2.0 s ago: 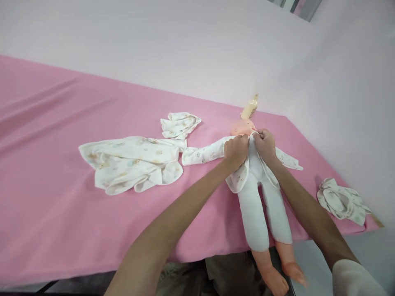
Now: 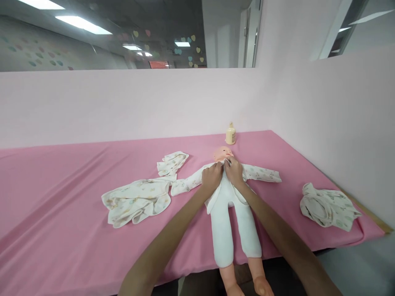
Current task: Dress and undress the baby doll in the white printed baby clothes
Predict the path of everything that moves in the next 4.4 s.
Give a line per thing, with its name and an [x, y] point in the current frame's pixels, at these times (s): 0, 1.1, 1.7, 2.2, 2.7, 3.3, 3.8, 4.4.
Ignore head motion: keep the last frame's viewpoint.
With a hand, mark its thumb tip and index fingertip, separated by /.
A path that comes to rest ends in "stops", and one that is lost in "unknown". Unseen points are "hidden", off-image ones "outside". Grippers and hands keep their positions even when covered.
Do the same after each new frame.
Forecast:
left hand: [221, 167]/[220, 168] [222, 166]/[220, 167] [221, 167]/[220, 168] [220, 166]/[219, 172] [220, 167]/[217, 171] [220, 167]/[217, 171] [221, 168]/[219, 170] [218, 170]/[213, 172]
right hand: [227, 160]/[224, 161] [228, 162]/[225, 162] [224, 165]/[222, 166] [224, 166]/[221, 167] [222, 168]/[218, 169] [223, 166]/[222, 169] [223, 169]/[222, 171] [232, 169]/[229, 170]

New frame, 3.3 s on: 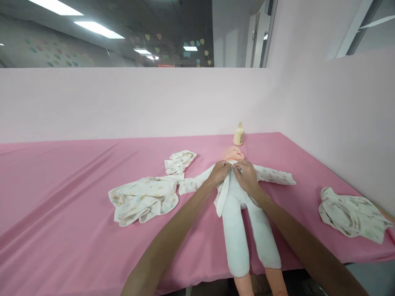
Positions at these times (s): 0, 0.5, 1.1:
right hand: [234, 166]/[232, 169] [234, 169]/[232, 171] [244, 169]/[240, 170]

